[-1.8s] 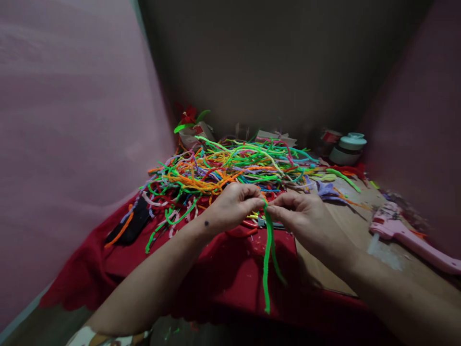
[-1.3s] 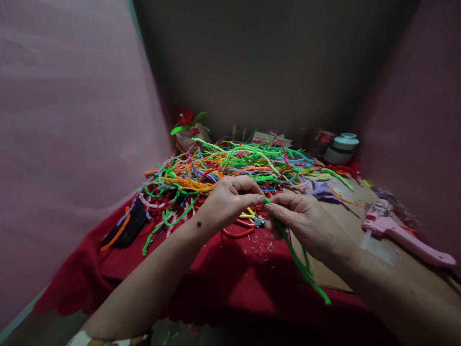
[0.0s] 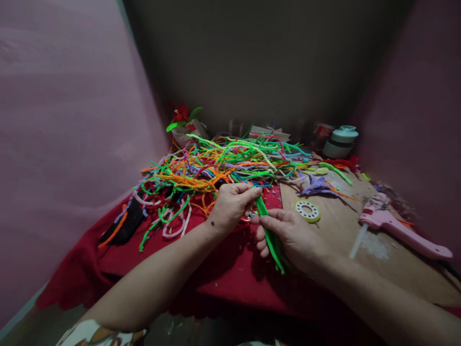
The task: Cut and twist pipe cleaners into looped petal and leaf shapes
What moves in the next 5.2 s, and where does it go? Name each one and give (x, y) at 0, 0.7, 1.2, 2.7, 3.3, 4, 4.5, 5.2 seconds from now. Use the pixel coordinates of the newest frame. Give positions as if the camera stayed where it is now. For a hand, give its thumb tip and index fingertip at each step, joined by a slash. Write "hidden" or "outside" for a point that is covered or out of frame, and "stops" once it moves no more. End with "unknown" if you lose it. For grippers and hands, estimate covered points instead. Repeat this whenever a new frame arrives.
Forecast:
green pipe cleaner leaf: (267, 226) (264, 219) (263, 215) (262, 210) (258, 209) (261, 214) (266, 220) (264, 219)
left hand: (264, 189)/(257, 203) (260, 188)/(250, 200) (257, 185)/(248, 196) (268, 198)/(259, 209) (257, 183)/(246, 192) (262, 192)/(248, 202) (266, 193)/(252, 202) (259, 190)/(253, 194)
right hand: (257, 216)/(254, 221) (261, 226)/(256, 223) (260, 221)/(257, 229) (259, 213)/(262, 227) (255, 213)/(252, 225) (255, 216)/(253, 227) (259, 211)/(257, 223) (257, 217)/(258, 230)

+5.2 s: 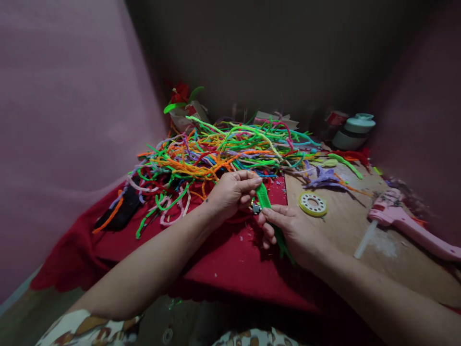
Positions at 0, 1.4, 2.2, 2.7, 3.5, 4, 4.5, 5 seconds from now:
green pipe cleaner leaf: (269, 211) (267, 202) (265, 195) (272, 213) (268, 193) (273, 194) (269, 191) (275, 211)
left hand: (265, 180)/(258, 184) (272, 190)/(258, 204) (261, 178)/(252, 186) (275, 217)/(275, 215) (266, 195)/(265, 200) (269, 197)/(270, 199) (267, 195)/(268, 199) (269, 209)/(266, 218)
right hand: (261, 209)/(262, 223) (267, 207)/(265, 220) (271, 204)/(271, 218) (273, 218)/(275, 229) (299, 172)/(291, 192) (285, 197)/(282, 194) (278, 203)/(272, 207) (283, 206)/(280, 212)

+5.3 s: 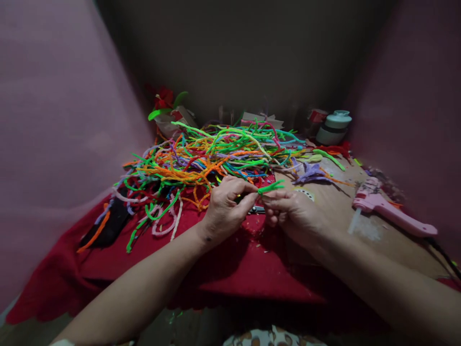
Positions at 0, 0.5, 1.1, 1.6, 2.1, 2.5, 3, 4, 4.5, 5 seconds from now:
green pipe cleaner leaf: (259, 191) (264, 205) (265, 214) (256, 170) (251, 184) (255, 192) (255, 201) (290, 154) (307, 162) (297, 167)
left hand: (257, 194)/(259, 198) (260, 202)/(258, 208) (260, 209)/(261, 215) (249, 180)/(244, 176) (265, 193)/(264, 194) (265, 195)/(261, 197) (243, 171)/(241, 177) (289, 176)/(278, 185) (294, 172)/(285, 182) (272, 201)/(273, 204)
right hand: (264, 199)/(269, 205) (275, 210)/(275, 217) (269, 217)/(271, 230) (268, 188)/(266, 202) (261, 202)/(261, 220) (258, 203)/(259, 219) (254, 212)/(258, 225) (261, 210)/(265, 229) (259, 216)/(269, 234) (245, 231)/(258, 249)

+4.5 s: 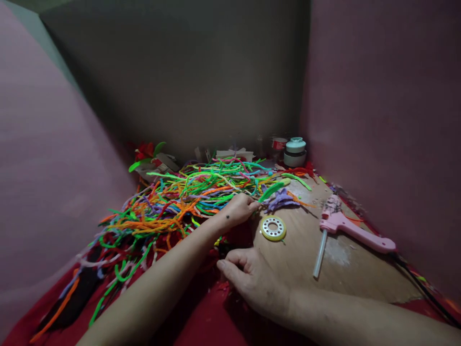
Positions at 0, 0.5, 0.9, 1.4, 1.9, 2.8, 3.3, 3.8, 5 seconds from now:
green pipe cleaner leaf: (270, 192) (262, 199) stops
green pipe cleaner: hidden hidden hidden hidden hidden (198, 206) (199, 208) (191, 211) (197, 220)
left hand: (260, 203)/(255, 215) (237, 242)/(241, 244) (236, 264)/(245, 265) (216, 243)/(226, 236) (194, 212)/(203, 203) (194, 213)/(196, 209) (197, 212)/(199, 208) (198, 209)/(206, 206) (182, 198)/(191, 203)
right hand: (221, 264)/(231, 285) (209, 285)/(222, 305) (197, 315)/(216, 328) (198, 318)/(212, 332) (201, 242)/(202, 250) (205, 203)/(208, 209) (205, 211)/(207, 212) (192, 212)/(206, 215) (214, 241)/(220, 255)

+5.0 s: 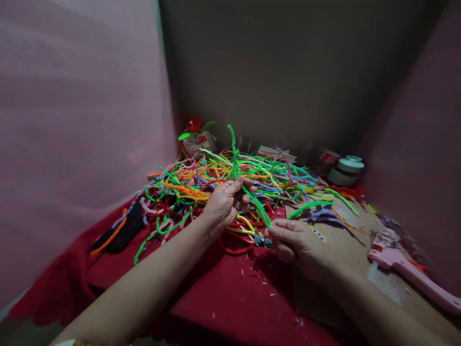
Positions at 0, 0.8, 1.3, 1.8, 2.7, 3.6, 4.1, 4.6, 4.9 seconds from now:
green pipe cleaner: (256, 202) (275, 222) (277, 217) (293, 210) (270, 209) (345, 206) (312, 221) (305, 228) (292, 215)
green pipe cleaner: (242, 188) (263, 217) (260, 226) (256, 217) hidden hidden hidden hidden hidden
green pipe cleaner: hidden hidden hidden hidden hidden (411, 165) (235, 208) (234, 219) (226, 197)
left hand: (247, 177)/(251, 184) (274, 204)/(277, 215) (274, 212)/(275, 222) (266, 218)/(261, 219) (249, 204)/(250, 190) (242, 197)/(251, 191) (244, 198)/(249, 194) (258, 219)/(252, 225) (241, 181)/(245, 185)
right hand: (269, 227)/(271, 242) (275, 224)/(278, 231) (277, 225)/(276, 229) (291, 215)/(294, 223) (252, 209)/(262, 214) (341, 205)/(342, 208) (292, 208)/(298, 215) (284, 208)/(288, 214) (286, 205)/(285, 208)

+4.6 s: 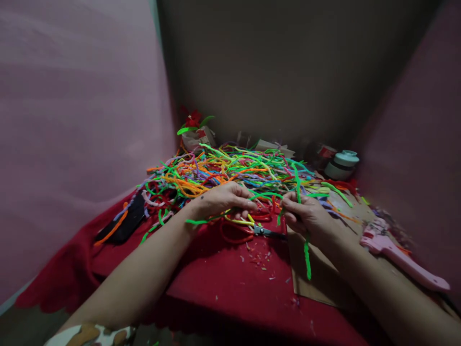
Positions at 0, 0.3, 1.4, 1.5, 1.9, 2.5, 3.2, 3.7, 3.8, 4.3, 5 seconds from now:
green pipe cleaner: (301, 216) (289, 204) (276, 210) (277, 208) (278, 209) (276, 209) (277, 211) (278, 220) (277, 214) (279, 224) (279, 227)
green pipe cleaner: (234, 210) (226, 189) (269, 213) (271, 212) (274, 212) (273, 211) (280, 207) (286, 215) (282, 210) (284, 220) (283, 225)
left hand: (257, 208)/(252, 214) (240, 173)/(244, 177) (281, 214)/(275, 206) (279, 211)/(275, 205) (278, 209)/(277, 206) (278, 216)/(274, 215) (282, 213)/(279, 222) (271, 223)/(275, 228) (275, 216)/(272, 226) (279, 228)/(272, 239) (262, 235)/(250, 243)
right hand: (282, 199)/(286, 204) (283, 195)/(282, 199) (278, 204)/(282, 215) (279, 204)/(284, 213) (280, 206)/(284, 214) (278, 207)/(285, 213) (319, 178)/(315, 181) (321, 182)/(327, 182) (329, 177)/(334, 177) (337, 174)/(345, 180) (345, 184)/(358, 181)

